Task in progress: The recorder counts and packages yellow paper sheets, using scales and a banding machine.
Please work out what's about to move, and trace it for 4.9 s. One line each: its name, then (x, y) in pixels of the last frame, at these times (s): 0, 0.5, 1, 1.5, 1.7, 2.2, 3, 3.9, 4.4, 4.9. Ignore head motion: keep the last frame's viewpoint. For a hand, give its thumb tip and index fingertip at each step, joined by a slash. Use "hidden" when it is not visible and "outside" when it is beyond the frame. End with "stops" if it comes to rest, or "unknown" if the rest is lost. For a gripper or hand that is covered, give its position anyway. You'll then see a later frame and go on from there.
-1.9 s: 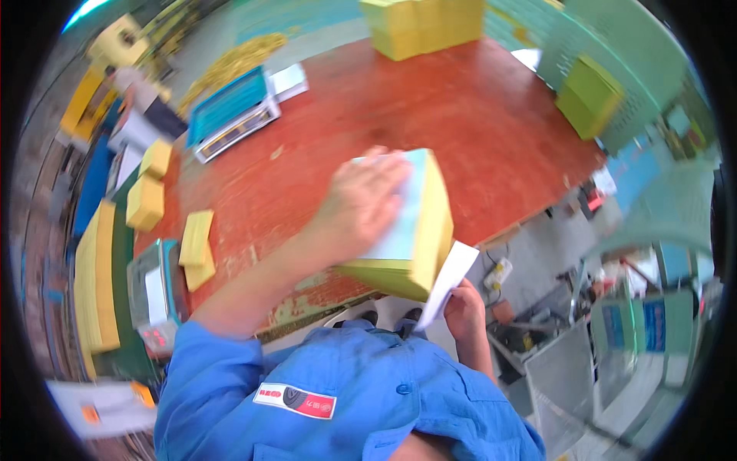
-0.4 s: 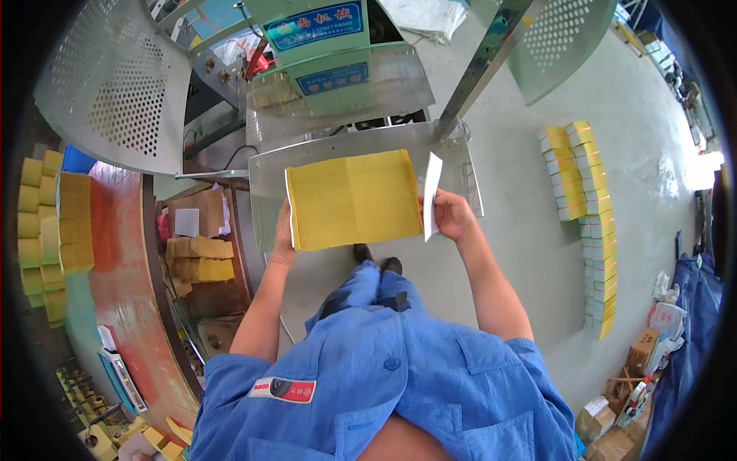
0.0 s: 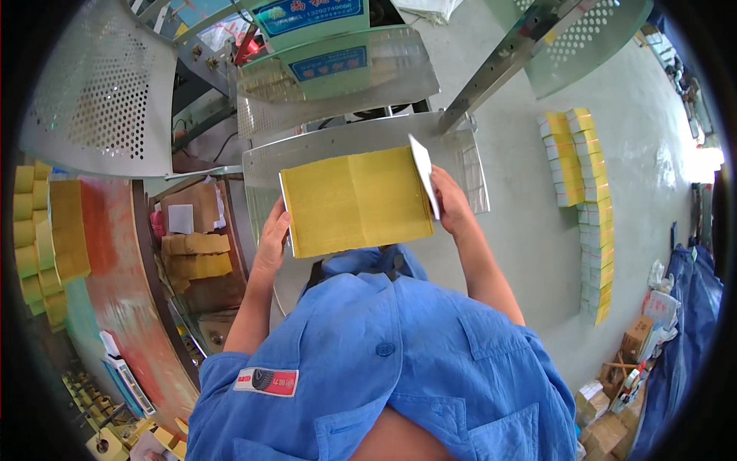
yellow paper stack: (356, 202) (354, 203) (352, 203) (352, 205) (353, 205) (355, 205) (379, 168) (397, 119) (381, 126) (385, 128)
white paper sheet: (287, 216) hidden hidden hidden hidden hidden hidden hidden (328, 176) (313, 176)
white paper sheet: (424, 175) (420, 188) hidden hidden hidden hidden hidden hidden hidden (455, 143)
right hand: (430, 179)/(420, 169) (425, 187)/(423, 171) (420, 188)/(410, 179) (418, 182)/(409, 177) (420, 185)/(410, 180) (420, 181)/(413, 177) (441, 153)/(439, 140) (459, 138)/(456, 104) (413, 144)/(414, 108) (439, 154)/(446, 131)

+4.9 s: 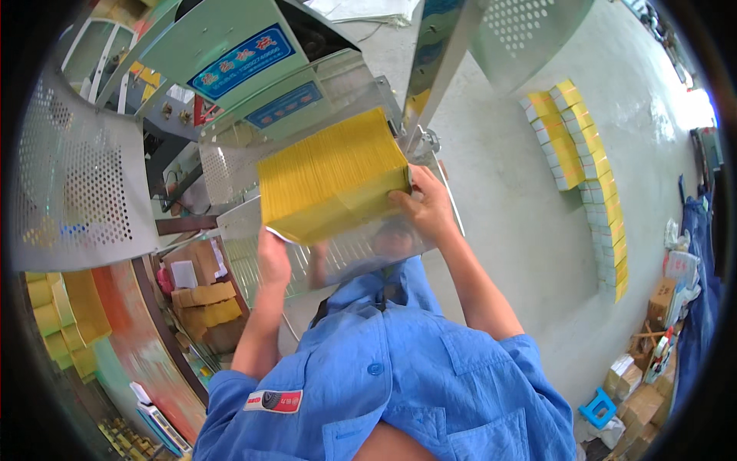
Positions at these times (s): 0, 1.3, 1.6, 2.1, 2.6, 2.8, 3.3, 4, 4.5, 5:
yellow paper stack: (334, 176) (341, 231) (342, 233) (341, 234) (340, 234) (344, 230) (329, 158) (330, 154) (327, 151) (326, 172)
white paper sheet: (278, 235) (265, 247) (269, 237) hidden hidden hidden hidden hidden hidden hidden
red plastic strap: hidden hidden hidden hidden hidden hidden hidden (323, 137) (323, 138) (322, 159)
left hand: (264, 223)/(279, 205) (263, 251)/(286, 244) (274, 252)/(290, 245) (263, 243)/(287, 241) (272, 248)/(291, 238) (283, 242)/(298, 228) (268, 173)/(285, 162) (276, 171)/(291, 161) (276, 167)/(287, 156) (274, 195)/(288, 182)
right hand: (394, 193)/(399, 164) (404, 197)/(403, 201) (407, 196)/(404, 202) (403, 198)/(399, 200) (403, 203)/(396, 192) (404, 196)/(392, 188) (394, 133)/(380, 127) (389, 128)/(377, 120) (383, 123)/(382, 118) (385, 141)/(368, 138)

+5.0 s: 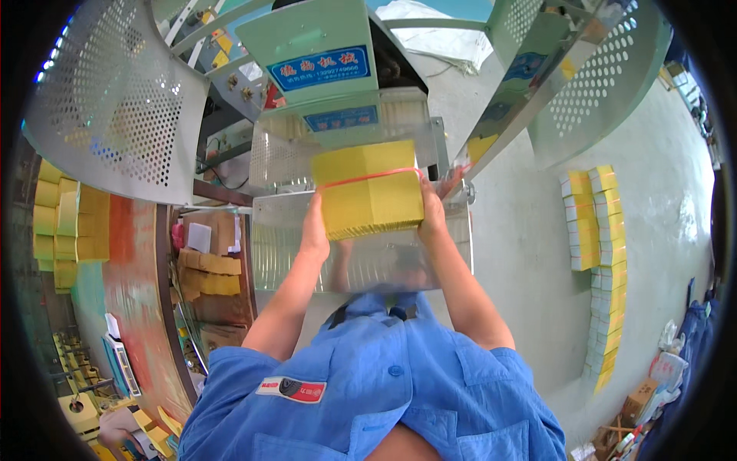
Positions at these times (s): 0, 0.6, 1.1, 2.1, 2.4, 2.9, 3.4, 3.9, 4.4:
yellow paper stack: (368, 189) (337, 255) (338, 254) (339, 253) (339, 254) (344, 263) (335, 256) (447, 315) (571, 338)
white paper sheet: hidden hidden hidden hidden hidden hidden (384, 242) (485, 315) (578, 347)
red plastic strap: (368, 176) (338, 246) (338, 246) (339, 248) (339, 254) (345, 262) (335, 253) (439, 314) (566, 339)
left hand: (317, 194)/(331, 186) (287, 260)/(291, 256) (291, 262)/(289, 255) (292, 265)/(289, 258) (292, 265)/(289, 259) (296, 262)/(294, 256) (289, 231)/(304, 235) (401, 272)/(411, 275) (568, 291)/(569, 301)
right hand: (428, 178)/(414, 171) (396, 238)/(394, 231) (394, 239)/(396, 237) (394, 239)/(397, 237) (396, 255)/(398, 252) (403, 274)/(404, 269) (398, 249)/(397, 242) (488, 323)/(486, 309) (584, 350)/(582, 340)

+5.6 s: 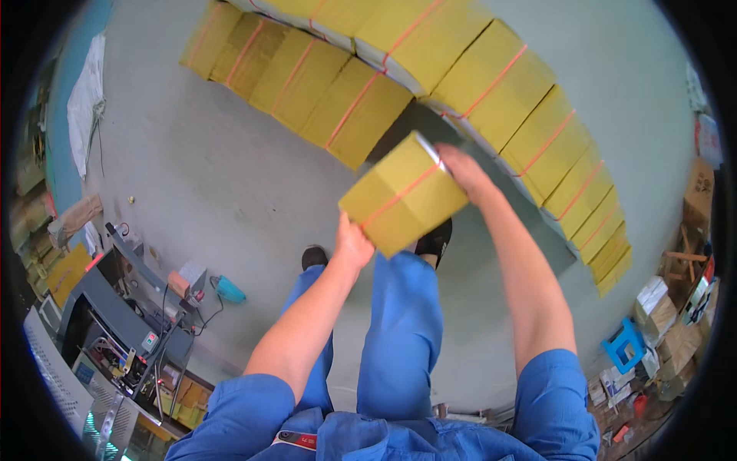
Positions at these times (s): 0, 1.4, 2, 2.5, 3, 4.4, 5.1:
yellow paper stack: (403, 194) (408, 146) hidden hidden hidden hidden hidden
red plastic strap: (401, 195) (406, 143) hidden hidden hidden hidden hidden
left hand: (340, 207)/(359, 205) (237, 324)/(231, 314) (331, 427)/(338, 419) (401, 436)/(404, 434) (356, 442)/(358, 440) outside outside
right hand: (429, 156)/(424, 151) (406, 356)/(405, 345) (319, 341)/(315, 327) (249, 404)/(252, 396) (251, 412)/(254, 408) (244, 451)/(246, 449) outside

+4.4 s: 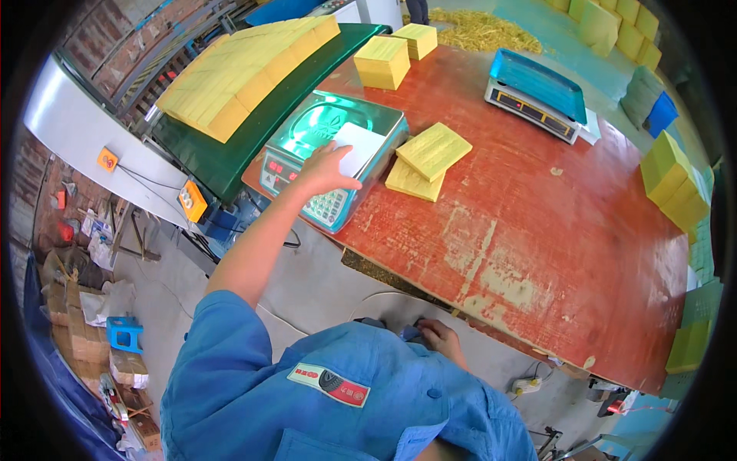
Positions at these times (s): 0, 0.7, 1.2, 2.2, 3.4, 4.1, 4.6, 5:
white paper sheet: (355, 148) (348, 153) (346, 147) (343, 145) (333, 128) (391, 118) (641, 295) (695, 333)
white paper sheet: hidden (351, 163) (349, 154) (354, 148) (353, 155) (420, 171) (632, 330) (642, 346)
left hand: (355, 188)/(347, 147) (335, 155)/(332, 159) (342, 156)/(341, 159) (341, 141)/(343, 144) (343, 152)/(340, 146) (379, 149)/(378, 150) (641, 275)/(662, 263) unknown
right hand: (424, 332)/(422, 326) (364, 160)/(363, 154) (356, 151)/(362, 144) (353, 153)/(355, 150) (362, 152)/(363, 158) (439, 190)/(445, 186) (634, 345)/(632, 347) (643, 357)/(642, 359)

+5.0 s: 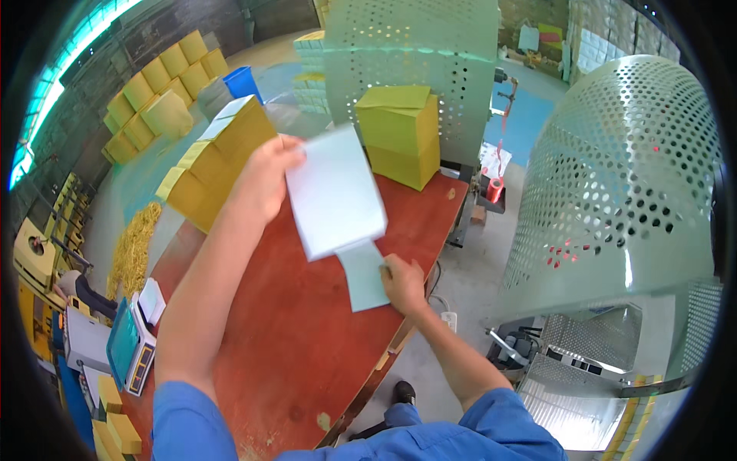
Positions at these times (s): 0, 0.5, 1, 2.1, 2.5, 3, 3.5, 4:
yellow paper stack: (400, 136) (400, 136) (411, 142) (372, 215) (356, 225) (286, 382) (259, 452) (245, 446)
white paper sheet: (335, 191) (396, 99) (406, 106) (366, 180) (341, 188) (241, 389) (219, 457) (224, 444)
white paper sheet: (365, 275) (368, 279) (422, 203) (402, 270) (399, 242) (354, 419) outside outside
left hand: (301, 157)/(304, 149) (354, 93)/(348, 91) (408, 101)/(403, 99) (358, 181)/(377, 168) (347, 178)/(354, 154) (243, 399)/(247, 364) outside/(212, 444) (204, 450)/(185, 411)
right hand: (384, 268)/(388, 268) (384, 278)/(386, 275) (438, 194)/(435, 198) (418, 255)/(409, 238) (399, 229)/(389, 208) (350, 395)/(351, 403) outside outside

